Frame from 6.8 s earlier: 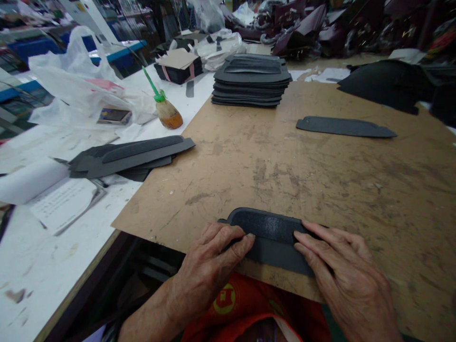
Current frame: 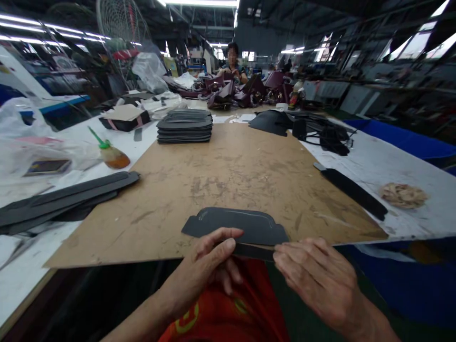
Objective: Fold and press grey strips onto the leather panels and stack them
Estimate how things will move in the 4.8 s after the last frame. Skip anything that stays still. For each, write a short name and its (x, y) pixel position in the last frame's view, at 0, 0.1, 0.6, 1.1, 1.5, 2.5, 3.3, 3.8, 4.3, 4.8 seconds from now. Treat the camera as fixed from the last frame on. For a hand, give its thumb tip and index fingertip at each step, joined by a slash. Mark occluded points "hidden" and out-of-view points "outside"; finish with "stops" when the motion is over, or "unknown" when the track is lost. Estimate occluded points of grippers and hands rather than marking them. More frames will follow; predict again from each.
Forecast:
dark grey strip: (256, 253) (251, 253) (283, 212) (242, 217) (241, 219) (235, 218) (234, 214) (234, 216) (230, 214) (230, 213)
left hand: (236, 239)/(242, 235) (236, 247)/(237, 238) (214, 247)/(222, 234) (214, 251)/(220, 233) (212, 252)/(219, 237) (213, 249)/(220, 229) (216, 249)/(220, 230) (214, 252)/(220, 229) (215, 248)/(220, 222) (213, 253)/(220, 227)
right hand: (285, 264)/(272, 259) (283, 269)/(273, 258) (306, 222)/(307, 218) (268, 216)/(271, 215) (268, 223)/(273, 219) (259, 215)/(265, 213) (265, 212)/(266, 207) (264, 213)/(268, 208) (264, 212)/(265, 204) (264, 210)/(265, 209)

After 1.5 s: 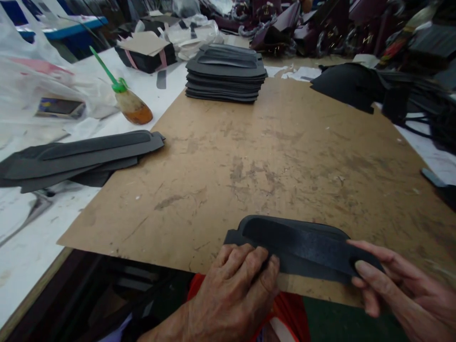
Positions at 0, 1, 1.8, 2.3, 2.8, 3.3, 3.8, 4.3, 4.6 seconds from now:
grey leather panel: (292, 253) (287, 246) (292, 244) (294, 247) (289, 242) (287, 242) (295, 243) (293, 245) (296, 250)
dark grey strip: (310, 243) (300, 238) (298, 232) (296, 234) (292, 230) (293, 229) (300, 231) (296, 231) (299, 237)
left hand: (268, 290)/(278, 267) (266, 278)/(274, 248) (269, 277)/(274, 248) (265, 280)/(274, 248) (264, 271)/(280, 244) (259, 275)/(278, 247) (267, 275)/(286, 251) (267, 272)/(281, 249) (270, 284)/(277, 251)
right hand: (356, 262)/(346, 245) (347, 250)/(339, 235) (352, 242)/(345, 228) (348, 243)/(345, 230) (344, 238)/(341, 223) (345, 236)/(343, 231) (399, 234)/(391, 221) (327, 269)/(325, 237) (348, 266)/(343, 244)

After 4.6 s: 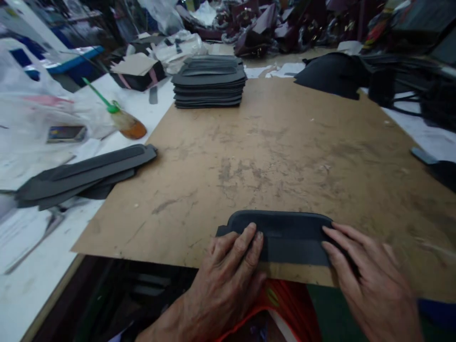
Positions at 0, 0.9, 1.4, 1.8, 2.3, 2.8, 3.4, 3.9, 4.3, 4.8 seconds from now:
grey leather panel: (281, 239) (286, 246) (286, 247) (287, 247) (284, 239) (282, 238) (285, 247) (282, 259) (280, 242) (281, 236)
dark grey strip: (281, 226) (285, 232) (285, 233) (286, 232) (282, 225) (283, 224) (286, 233) (282, 245) (283, 230) (281, 224)
left hand: (257, 272)/(262, 241) (257, 280)/(259, 257) (258, 280)/(259, 257) (256, 278)/(259, 257) (247, 273)/(254, 240) (263, 293)/(255, 228) (258, 289)/(252, 233) (237, 251)/(241, 222) (236, 234)/(225, 189) (233, 234)/(238, 215)
right hand: (329, 249)/(326, 229) (263, 238)/(255, 225) (262, 240)/(253, 227) (261, 238)/(252, 228) (257, 234)/(250, 223) (260, 269)/(265, 208) (330, 258)/(326, 228) (321, 261)/(319, 231) (327, 248)/(331, 213) (325, 231)/(323, 206)

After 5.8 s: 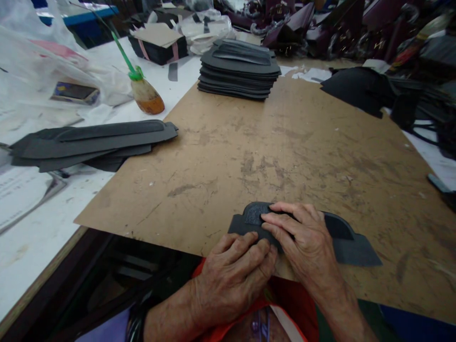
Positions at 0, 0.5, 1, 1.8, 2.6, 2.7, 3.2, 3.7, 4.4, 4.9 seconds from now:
grey leather panel: (301, 236) (303, 236) (296, 232) (309, 259) (310, 235) (304, 232) (292, 235) (225, 213) (87, 139) (87, 139)
dark grey strip: (299, 221) (300, 222) (293, 218) (308, 241) (312, 221) (306, 218) (293, 220) (226, 197) (88, 132) (88, 132)
left hand: (266, 269)/(278, 256) (266, 268)/(277, 256) (271, 272)/(280, 255) (280, 231)/(274, 228) (270, 211)/(255, 204) (262, 204)/(254, 200) (238, 221)/(241, 222) (150, 203)/(169, 184) (32, 120)/(33, 119) (123, 149)/(104, 123)
right hand: (270, 223)/(263, 220) (270, 222)/(262, 220) (290, 218)/(287, 200) (319, 237)/(313, 242) (380, 252)/(356, 240) (378, 249)/(351, 237) (344, 232)/(330, 230) (285, 205)/(273, 185) (310, 197)/(299, 187) (307, 200)/(296, 189)

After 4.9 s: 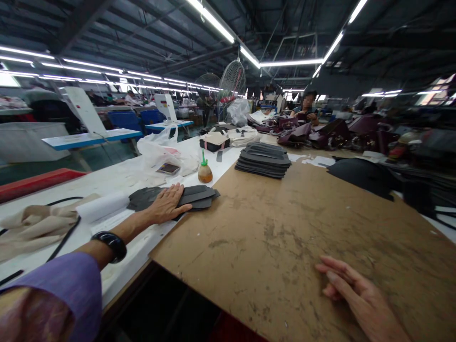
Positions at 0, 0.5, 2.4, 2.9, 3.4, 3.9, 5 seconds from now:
grey leather panel: (178, 197) (178, 197) (178, 197) (178, 197) (178, 197) (173, 202) (250, 246)
dark grey strip: (180, 193) (180, 193) (180, 193) (180, 193) (180, 193) (174, 197) (252, 241)
small pile of grey leather panels: (175, 202) (175, 202) (175, 202) (175, 202) (175, 202) (171, 207) (249, 253)
left hand: (191, 205)/(185, 188) (185, 196)/(183, 186) (232, 245)/(233, 233) (153, 218)/(158, 216) (155, 217)/(156, 218) (162, 213)/(159, 212) (233, 266)/(228, 213)
right hand: (330, 271)/(321, 260) (331, 269)/(319, 258) (314, 282)/(303, 275) unknown

